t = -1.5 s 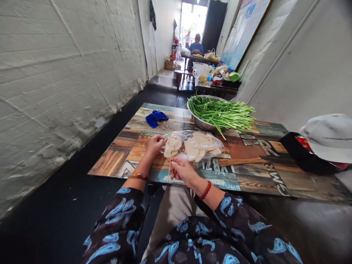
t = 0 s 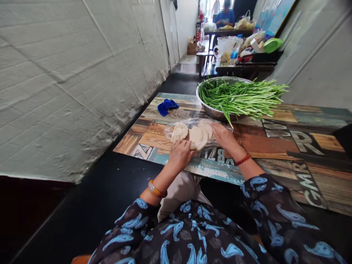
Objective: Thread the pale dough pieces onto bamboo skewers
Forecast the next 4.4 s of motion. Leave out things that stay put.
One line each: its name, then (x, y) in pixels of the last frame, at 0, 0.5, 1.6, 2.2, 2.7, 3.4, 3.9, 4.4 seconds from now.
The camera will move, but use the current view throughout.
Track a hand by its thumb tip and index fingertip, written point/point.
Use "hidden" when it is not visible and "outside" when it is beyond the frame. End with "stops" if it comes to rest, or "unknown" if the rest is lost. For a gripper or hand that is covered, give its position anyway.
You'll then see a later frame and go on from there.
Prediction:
thin bamboo skewer: hidden hidden hidden hidden hidden hidden (236, 158) (207, 168)
left hand: (193, 152)/(193, 144) (195, 155)/(194, 154) (221, 158)/(219, 158) (225, 162)/(222, 161) (222, 159)/(220, 160) (210, 158)/(210, 161) (178, 157)/(180, 160) (190, 159)/(191, 161)
right hand: (213, 131)/(207, 126) (223, 141)/(217, 134) (227, 161)/(224, 159) (228, 161)/(225, 160) (226, 161)/(219, 149) (235, 161)/(227, 157) (237, 164)/(238, 153) (216, 175)/(208, 168)

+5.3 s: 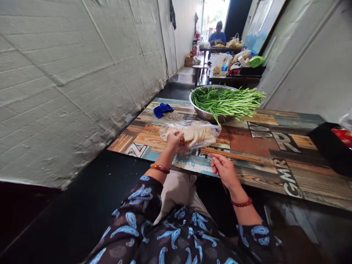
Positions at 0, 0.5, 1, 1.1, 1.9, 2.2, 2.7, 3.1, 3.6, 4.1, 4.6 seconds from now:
thin bamboo skewer: (219, 173) (219, 175) (214, 178) (208, 179) (201, 186) (202, 187) (202, 187) (202, 185) (200, 182) stops
left hand: (186, 133)/(184, 135) (191, 135)/(185, 137) (186, 142)/(184, 135) (186, 142)/(185, 135) (188, 147)/(188, 138) (188, 146)/(188, 138) (187, 146)/(186, 139) (187, 145)/(186, 140) (187, 145)/(185, 140) (185, 144)/(186, 138) (182, 144)/(186, 139)
right hand: (212, 158)/(208, 156) (211, 158)/(207, 157) (207, 162)/(206, 163) (204, 165)/(202, 166) (194, 170)/(192, 164) (194, 170)/(192, 165) (193, 170)/(192, 165) (192, 169)/(191, 164) (191, 165)/(190, 162) (193, 166)/(191, 160) (194, 168)/(192, 161)

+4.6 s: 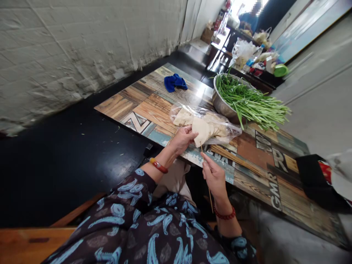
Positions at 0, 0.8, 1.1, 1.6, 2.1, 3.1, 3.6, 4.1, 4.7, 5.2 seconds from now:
thin bamboo skewer: (207, 177) (204, 174) (205, 175) (205, 175) (207, 175) (208, 173) (210, 172) (209, 171) stops
left hand: (202, 134)/(203, 129) (200, 134)/(202, 129) (198, 131)/(200, 129) (200, 132)/(199, 132) (201, 133)/(199, 132) (201, 132)/(199, 132) (199, 133)/(197, 130) (201, 135)/(198, 134) (197, 127)/(198, 130) (199, 127)/(198, 131)

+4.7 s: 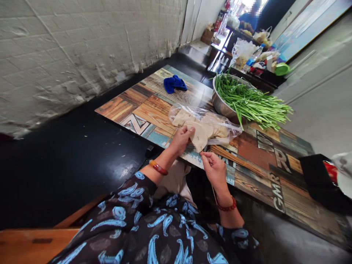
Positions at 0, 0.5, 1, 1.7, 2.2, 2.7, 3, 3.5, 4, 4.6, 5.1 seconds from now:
thin bamboo skewer: (208, 172) (209, 170) (209, 169) (211, 168) (211, 165) (211, 164) (211, 163) (210, 161) (208, 159) (206, 156) (204, 154)
left hand: (196, 128)/(197, 131) (198, 129)/(197, 132) (201, 134)/(198, 128) (201, 132)/(200, 132) (197, 128)/(198, 132) (197, 130)/(198, 132) (197, 130)/(197, 132) (195, 130)/(196, 131) (195, 129)/(196, 132) (196, 128)/(196, 131) (196, 126)/(197, 129)
right hand: (203, 156)/(200, 156) (204, 156)/(201, 155) (204, 154)/(201, 154) (204, 153)/(203, 156) (205, 153)/(203, 157) (206, 152)/(204, 157) (206, 153)/(204, 156) (205, 151)/(204, 155) (203, 149)/(203, 153) (202, 147)/(203, 153) (201, 146)/(202, 153)

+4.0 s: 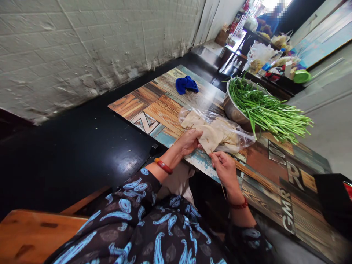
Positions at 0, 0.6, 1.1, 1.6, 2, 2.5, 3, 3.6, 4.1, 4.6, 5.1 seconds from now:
pale flat dough piece: (210, 139) (209, 137) (210, 138) (210, 138) (207, 139) (209, 143) (212, 145) (218, 142) (234, 135) (226, 127) (211, 127)
thin bamboo skewer: (216, 165) (214, 162) (212, 160) (212, 158) (210, 161) (209, 169) (212, 172) (215, 167) (231, 159) (226, 149) (214, 145)
left hand: (206, 133)/(206, 136) (206, 133)/(206, 136) (207, 130)/(208, 134) (206, 130)/(208, 133) (203, 126)/(207, 130) (214, 136)/(212, 136) (219, 138)/(216, 139) (222, 147)/(221, 148) (196, 113)/(196, 110) (198, 107)/(197, 110) (201, 99)/(198, 103)
right hand: (211, 154)/(210, 159) (211, 152)/(211, 159) (210, 152)/(210, 158) (209, 151)/(211, 155) (211, 173)/(208, 174) (208, 181)/(204, 182) (209, 180)/(205, 183) (212, 177)/(207, 177) (228, 170)/(222, 169) (224, 159)/(219, 159) (213, 156)/(209, 159)

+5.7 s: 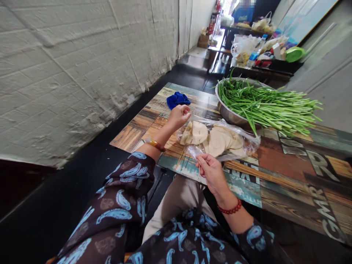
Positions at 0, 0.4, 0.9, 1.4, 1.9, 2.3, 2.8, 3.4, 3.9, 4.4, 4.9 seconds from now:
pale flat dough piece: (199, 133) (195, 132) stops
thin bamboo skewer: (201, 150) (194, 149) (188, 150) (186, 150) (187, 147) (190, 147) (186, 147) stops
left hand: (189, 115)/(190, 114) (188, 127)/(185, 127) (195, 133)/(187, 120) (194, 132)/(193, 128) (192, 133)/(193, 127) (193, 130)/(193, 122) (184, 137)/(183, 128) (216, 160)/(217, 157) (201, 152)/(202, 146) (233, 164)/(235, 160) (242, 170)/(237, 168)
right hand: (197, 157)/(197, 160) (192, 156)/(192, 161) (187, 155)/(186, 160) (184, 155)/(184, 159) (184, 151)/(184, 155) (188, 156)/(187, 156) (185, 161)/(182, 160) (250, 167)/(244, 164) (246, 165)/(243, 165) (249, 168)/(244, 167) (245, 171)/(240, 168)

